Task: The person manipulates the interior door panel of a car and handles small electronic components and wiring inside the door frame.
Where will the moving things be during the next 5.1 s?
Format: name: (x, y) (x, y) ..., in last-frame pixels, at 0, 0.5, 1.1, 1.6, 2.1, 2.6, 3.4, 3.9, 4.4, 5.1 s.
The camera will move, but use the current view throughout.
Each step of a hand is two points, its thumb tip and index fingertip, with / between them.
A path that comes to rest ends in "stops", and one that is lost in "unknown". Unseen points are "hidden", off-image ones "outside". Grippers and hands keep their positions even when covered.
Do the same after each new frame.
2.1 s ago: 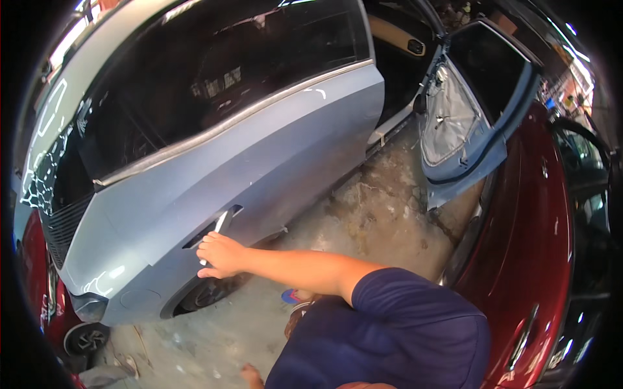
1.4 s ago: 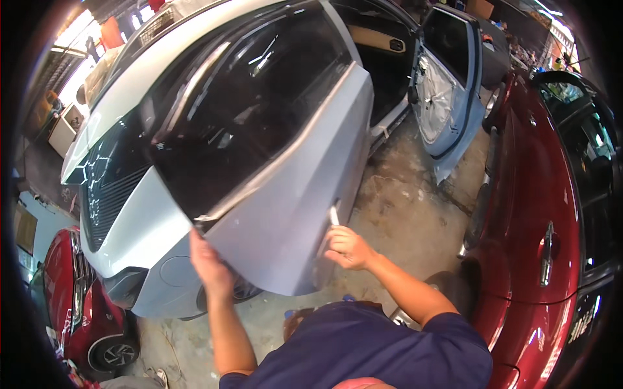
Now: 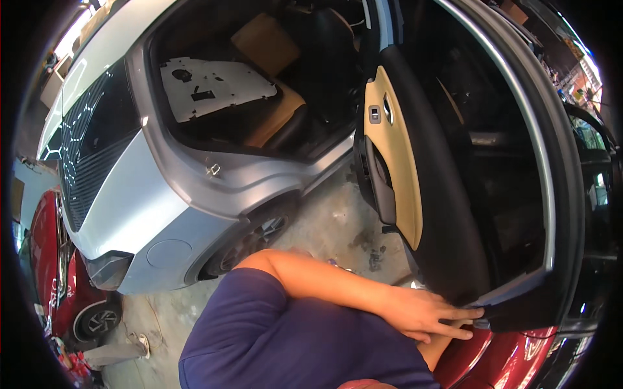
silver-blue rear car door with tan trim: (443, 175) (391, 77) stops
black side mirror assembly with wiring: hidden hidden hidden hidden hidden (326, 117) (291, 101) (289, 102) (283, 101) (295, 94)
left hand: (423, 342)/(468, 334) (404, 290)/(424, 284) (300, 163)/(303, 158) (289, 217)/(287, 220) (297, 215)/(295, 222) (298, 211)/(298, 216) (267, 105)/(252, 99) (281, 104)/(257, 88) (244, 95)/(239, 87) (299, 91)/(288, 73)
right hand: (460, 290)/(452, 279) (376, 258)/(372, 264) (339, 197)/(341, 203) (320, 137)/(328, 133) (332, 121)/(337, 115) (340, 124)/(345, 126) (333, 108)/(334, 113) (332, 92)/(330, 103) (321, 85)/(313, 94) (285, 109)/(277, 116)

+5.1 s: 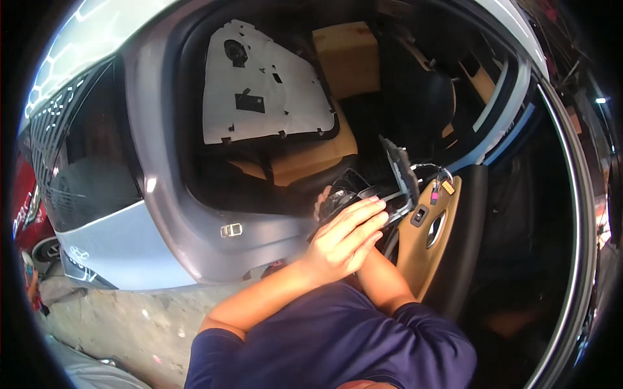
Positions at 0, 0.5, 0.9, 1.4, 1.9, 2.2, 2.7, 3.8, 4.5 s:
black side mirror assembly with wiring: (368, 199) (383, 198) (379, 201) (382, 201) (358, 169) (329, 152) (293, 155) (325, 163) (326, 178)
left hand: (379, 236)/(381, 213) (385, 259)/(372, 194) (380, 263)/(364, 192) (352, 274)/(310, 200) (338, 217)/(321, 174) (300, 180)/(307, 158) (271, 147)/(292, 143) (305, 172)/(316, 161) (321, 199)/(322, 180)
right hand: (345, 186)/(332, 188) (329, 192)/(317, 192) (323, 197)/(312, 195) (334, 201)/(323, 196) (334, 188)/(326, 180) (353, 179)/(338, 182) (332, 174)/(335, 171) (374, 190)/(374, 170) (406, 177)/(411, 157)

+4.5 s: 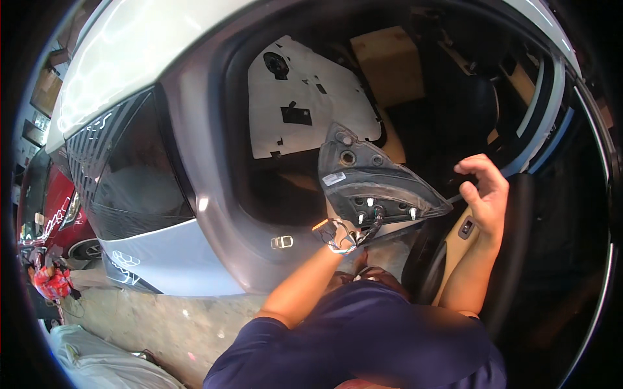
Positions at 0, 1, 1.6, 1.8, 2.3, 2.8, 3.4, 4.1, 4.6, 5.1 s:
black side mirror assembly with wiring: (375, 190) (381, 200) (384, 201) (382, 197) (374, 191) (366, 194) (366, 185) (384, 200) (390, 205) (419, 195)
left hand: (370, 211)/(371, 191) (390, 218)/(353, 176) (391, 223)/(350, 180) (391, 219)/(351, 179) (377, 203)/(345, 172) (380, 221)/(329, 170) (363, 199)/(333, 171) (349, 187)/(370, 193) (376, 170)/(386, 187) (366, 180)/(358, 185)
right hand: (455, 192)/(459, 170) (407, 222)/(404, 217) (407, 224)/(405, 207) (402, 218)/(400, 202) (408, 217)/(397, 201) (399, 258)/(390, 248) (396, 229)/(400, 212) (408, 226)/(390, 221) (411, 229)/(403, 212) (416, 209)/(428, 207)

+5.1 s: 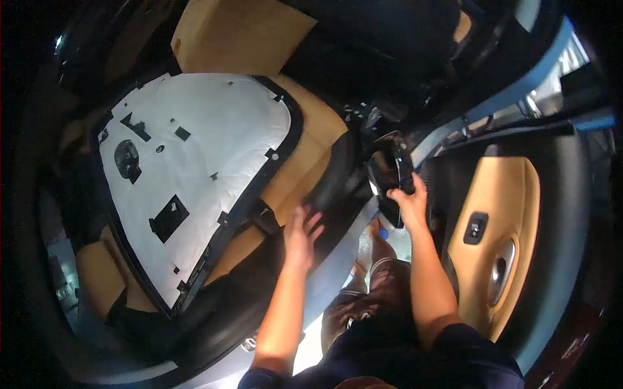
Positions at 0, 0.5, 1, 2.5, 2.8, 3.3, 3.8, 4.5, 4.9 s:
black side mirror assembly with wiring: (387, 165) (377, 104) (378, 109) hidden hidden hidden hidden hidden hidden
door trim panel with white backing: (190, 175) (190, 175) (197, 166) (229, 152) (226, 151) (211, 127) (244, 159) (217, 234) (224, 265)
left hand: (296, 209)/(298, 205) (206, 301)/(208, 283) (188, 292)/(186, 283) (227, 333)/(138, 289) (196, 351)/(113, 299) (222, 239)/(202, 208) (272, 234)/(259, 219) (325, 309)/(316, 291) (326, 347)/(317, 335)
right hand: (391, 192)/(408, 173) (370, 117)/(390, 113) (377, 125)/(386, 114) (238, 219)/(224, 188) (243, 198)/(240, 169) (247, 202)/(245, 177) (315, 218)/(327, 197) (268, 264)/(261, 260) (272, 291)/(262, 287)

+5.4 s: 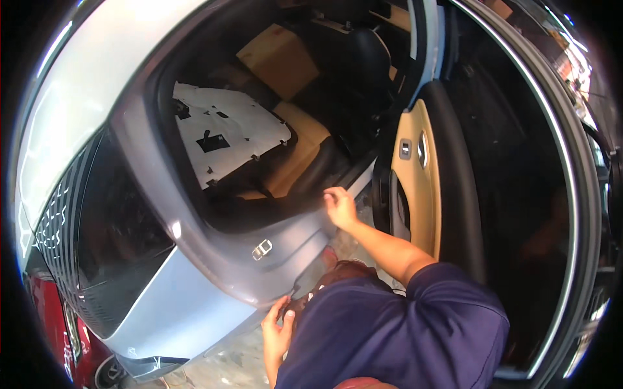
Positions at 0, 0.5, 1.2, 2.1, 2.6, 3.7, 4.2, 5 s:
silver-blue rear car door with tan trim: (458, 185) (458, 185) (386, 190) (417, 75) (417, 75) (417, 75) (417, 75) hidden
left hand: (293, 313)/(286, 301) (261, 353)/(260, 339) (340, 364)/(339, 346) (452, 236)/(466, 215) (570, 179)/(561, 168) (473, 79)/(470, 83) (438, 128)/(434, 134) (387, 92)/(379, 83)
right hand: (329, 196)/(328, 193) (360, 312)/(365, 308) (416, 336)/(429, 321) (440, 321)/(439, 323) (542, 214)/(541, 210) (539, 61)/(542, 54) (479, 55)/(477, 49) (385, 82)/(379, 92)

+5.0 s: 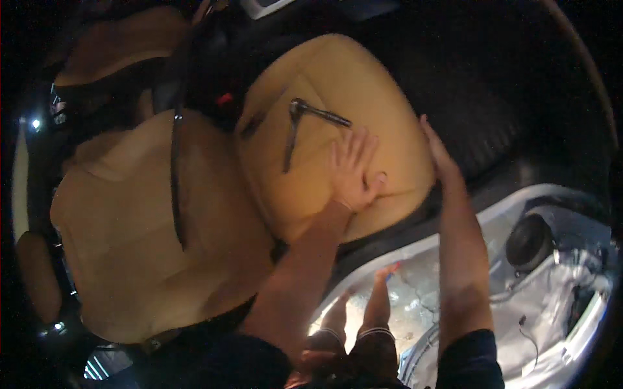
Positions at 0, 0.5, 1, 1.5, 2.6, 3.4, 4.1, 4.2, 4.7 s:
left hand: (388, 177)/(380, 139) (398, 185)/(393, 146) (373, 199)/(366, 164) (355, 203)/(348, 172) (400, 157)/(402, 146) (406, 154)/(407, 139) (408, 156)/(411, 143) stops
right hand: (427, 119)/(410, 129) (424, 105)/(408, 113) (395, 120)/(388, 134) (380, 130)/(380, 142) (446, 176)/(448, 171) (450, 182)/(452, 179) (448, 181)/(450, 180) stops

